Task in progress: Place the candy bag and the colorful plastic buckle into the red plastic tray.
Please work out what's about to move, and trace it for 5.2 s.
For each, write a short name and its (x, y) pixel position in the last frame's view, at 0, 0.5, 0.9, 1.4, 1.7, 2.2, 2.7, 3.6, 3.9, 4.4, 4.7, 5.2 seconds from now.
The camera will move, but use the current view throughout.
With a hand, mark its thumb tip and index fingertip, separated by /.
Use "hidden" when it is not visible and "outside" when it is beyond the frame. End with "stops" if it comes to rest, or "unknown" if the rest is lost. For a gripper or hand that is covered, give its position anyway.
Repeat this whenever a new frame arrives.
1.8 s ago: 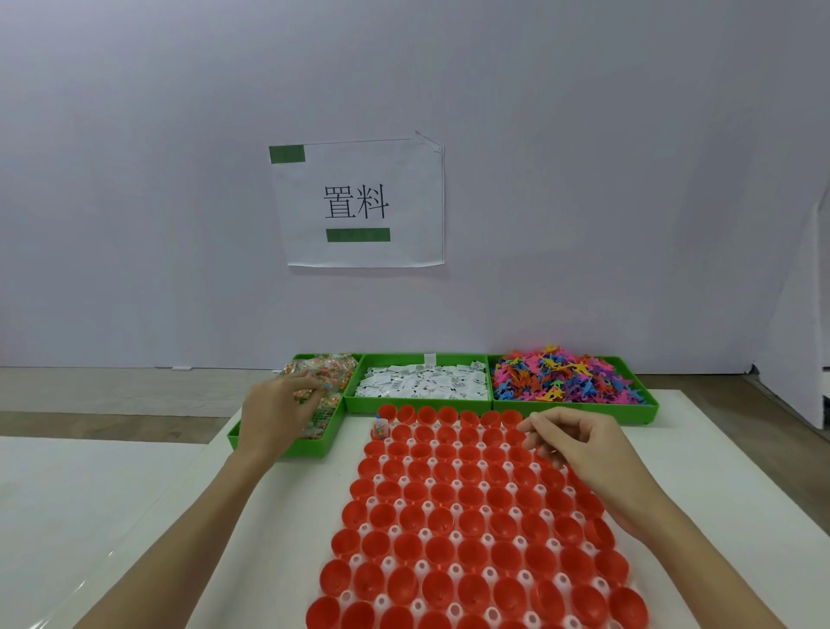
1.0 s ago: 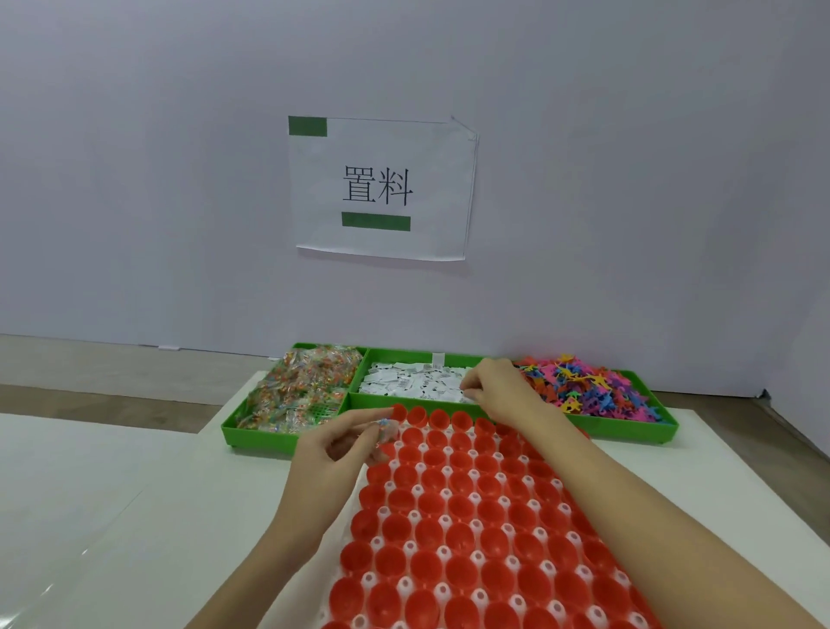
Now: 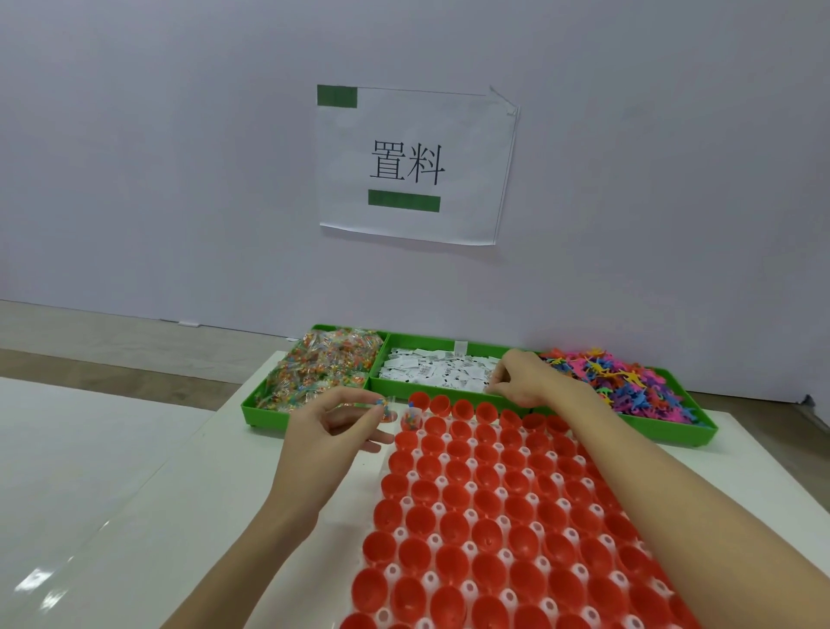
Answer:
clear candy bag: (385, 411) (411, 414) (413, 419) (484, 456) (510, 486) (501, 479) (451, 443) (450, 442) (479, 460) (500, 481) (488, 471) (434, 400)
small white paper packet: hidden (517, 365) (508, 375) (539, 460) (517, 491) (505, 487) (457, 445) (454, 443) (484, 460) (503, 491) (489, 474) hidden
blue plastic buckle: hidden hidden hidden hidden hidden hidden hidden (562, 382) (545, 444) (513, 463) (500, 465) (439, 392)
left hand: (381, 407)/(382, 403) (404, 415)/(402, 408) (411, 419)/(404, 412) (483, 460)/(481, 459) (515, 496)/(512, 486) (506, 487)/(502, 471) (453, 452)/(452, 433) (450, 449)/(447, 435) (478, 468)/(478, 452) (499, 487)/(495, 473) (490, 482)/(482, 459) (432, 402)/(435, 398)
right hand: (493, 387)/(506, 393) (526, 359)/(523, 355) (508, 377)/(499, 362) (546, 457)/(544, 442) (524, 481)/(523, 468) (516, 489)/(510, 470) (592, 365)/(572, 358) (572, 376)/(564, 371) (565, 434)/(551, 433) (515, 479)/(511, 462) (495, 487)/(492, 472) (442, 398)/(441, 398)

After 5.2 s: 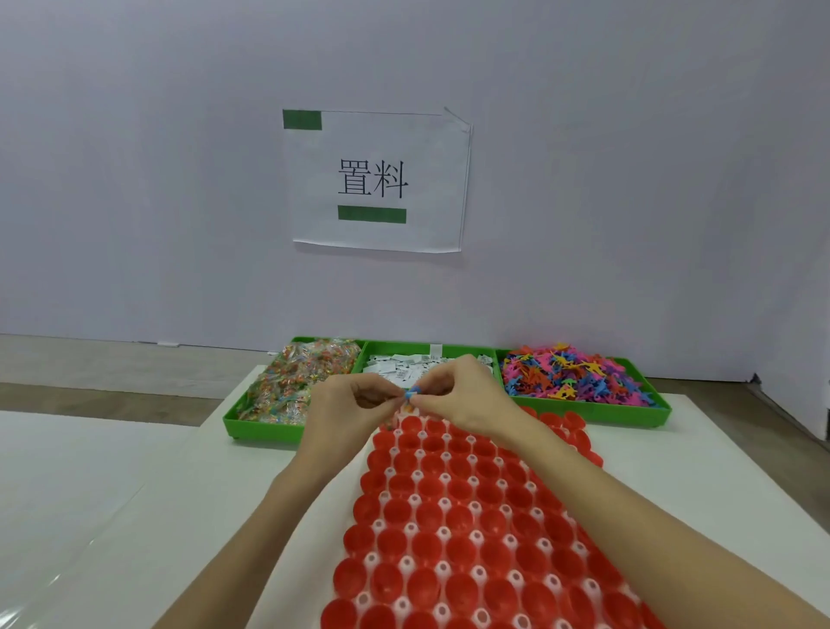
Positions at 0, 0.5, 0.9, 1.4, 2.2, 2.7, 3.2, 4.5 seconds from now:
clear candy bag: (407, 399) (409, 420) stops
blue plastic buckle: (411, 392) (414, 410) hidden hidden (416, 412) stops
clear candy bag: hidden hidden hidden hidden hidden hidden (371, 394) (401, 420)
left hand: (404, 401)/(406, 397) (407, 418)/(409, 415) (405, 423)/(414, 414) (413, 424)/(412, 416) (345, 378)/(346, 369) (322, 394)/(322, 395) (379, 401)/(379, 390) (395, 423)/(399, 409)
right hand: (414, 396)/(413, 397) (411, 414)/(411, 411) (412, 412)/(410, 409) (417, 411)/(413, 408) (579, 412)/(566, 413) (587, 412)/(576, 423) (587, 413)/(575, 424) (470, 378)/(477, 392)

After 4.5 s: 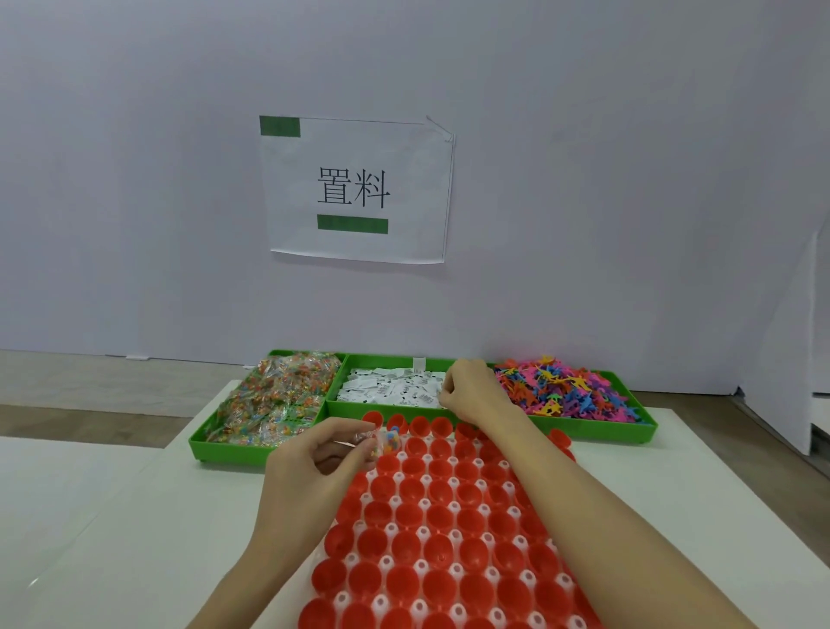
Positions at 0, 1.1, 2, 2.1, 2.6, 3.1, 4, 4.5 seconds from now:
clear candy bag: (377, 444) (446, 490) (409, 463) (411, 468) (411, 470) (423, 474) (445, 481) (414, 425)
small white paper packet: hidden (450, 467) (413, 460) (415, 466) (414, 468) (427, 470) (449, 478) hidden
orange-red plastic buckle: hidden hidden hidden hidden hidden (512, 403) (445, 468) (417, 416)
left hand: (371, 446)/(375, 431) (447, 484)/(443, 471) (405, 458)/(408, 446) (409, 458)/(411, 448) (408, 462)/(410, 449) (423, 469)/(420, 453) (442, 489)/(440, 478) (412, 422)/(415, 413)
right hand: (453, 393)/(460, 409) (457, 465)/(450, 485) (490, 379)/(468, 365) (517, 376)/(497, 367) (533, 394)/(524, 392) (519, 406)/(507, 388) (449, 488)/(440, 477) (417, 427)/(421, 417)

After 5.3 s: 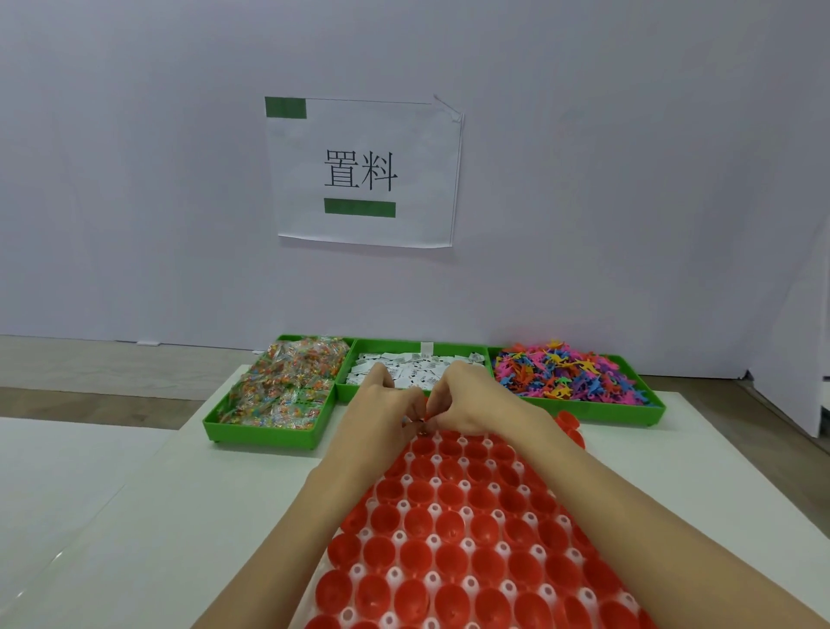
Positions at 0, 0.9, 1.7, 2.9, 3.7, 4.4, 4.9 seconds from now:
clear candy bag: hidden hidden hidden (382, 416) (378, 422) (475, 484) (477, 486)
left hand: (419, 422)/(422, 413) (415, 393)/(414, 389) (300, 409)/(297, 404) (375, 425)/(385, 399) (374, 432)/(384, 407) (473, 491)/(466, 463) (485, 495)/(471, 460)
right hand: (424, 424)/(425, 414) (483, 383)/(474, 400) (601, 411)/(573, 422) (477, 382)/(467, 378) (453, 386)/(457, 384) (504, 488)/(502, 476) (496, 489)/(492, 476)

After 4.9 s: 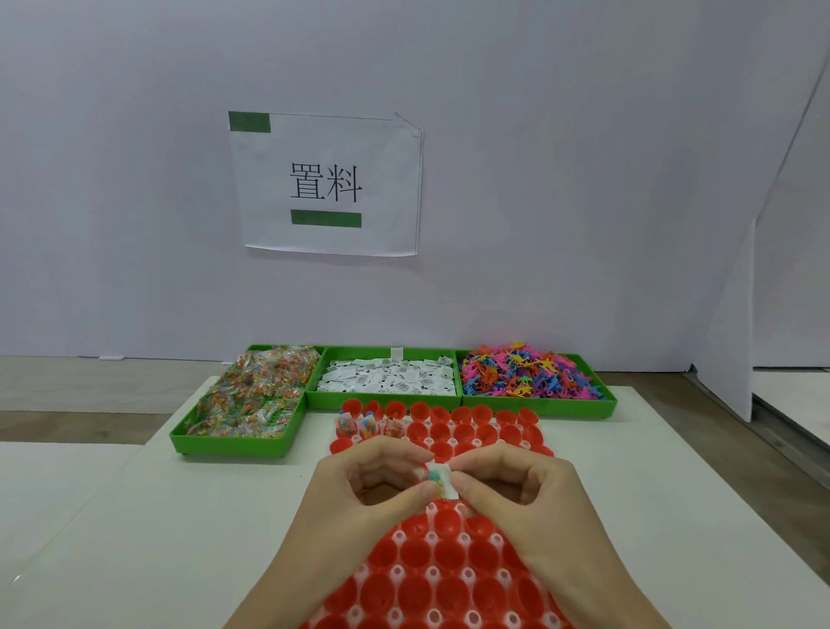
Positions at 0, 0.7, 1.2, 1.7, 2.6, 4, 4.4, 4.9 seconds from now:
clear candy bag: (434, 480) (418, 469) (405, 460) (402, 456) (432, 487) (425, 405) (416, 423) hidden
small white paper packet: (444, 481) (421, 468) (404, 457) (401, 452) (428, 485) hidden hidden hidden
orange-red plastic buckle: hidden hidden hidden (492, 383) (443, 481) hidden hidden hidden
left hand: (440, 487)/(429, 456) (426, 476)/(407, 474) (414, 472)/(396, 468) (412, 471)/(397, 460) (440, 498)/(434, 469) (423, 405)/(423, 402) (421, 419)/(419, 417) (423, 422)/(429, 417)
right hand: (452, 482)/(448, 469) (489, 378)/(469, 372) (510, 371)/(494, 371) (500, 382)/(500, 383) (449, 491)/(436, 487) (431, 413)/(430, 406) (418, 429)/(421, 419) (419, 429)/(431, 432)

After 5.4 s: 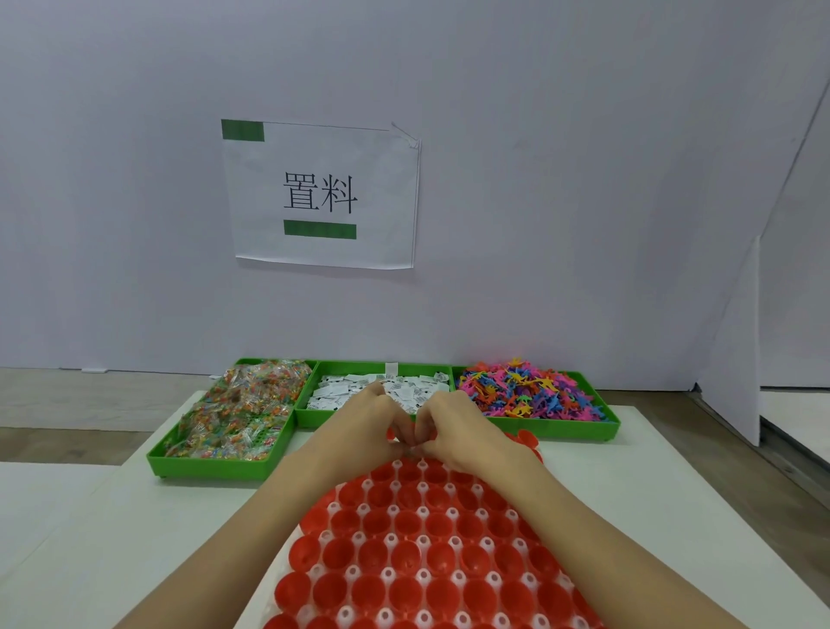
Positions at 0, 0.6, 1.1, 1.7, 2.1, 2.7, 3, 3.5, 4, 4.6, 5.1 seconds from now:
clear candy bag: hidden hidden hidden hidden hidden (291, 436) (334, 451) (328, 450) (332, 454) (330, 456) (399, 491)
small white paper packet: hidden hidden hidden hidden hidden hidden hidden hidden hidden (445, 393) (477, 474)
left hand: (422, 443)/(427, 439) (415, 437)/(416, 433) (389, 419)/(391, 425) (241, 443)/(255, 445) (222, 449)/(256, 431) (285, 439)/(292, 420) (341, 458)/(340, 443) (332, 461)/(335, 449) (336, 465)/(338, 456) (336, 467)/(341, 449) (397, 508)/(396, 462)
right hand: (416, 444)/(417, 444) (423, 435)/(414, 434) (525, 428)/(512, 437) (562, 448)/(545, 456) (566, 443)/(551, 455) (566, 445)/(550, 455) (521, 456)/(508, 462) (435, 403)/(455, 404) (438, 408)/(448, 398) (445, 390)/(446, 394) (477, 472)/(470, 464)

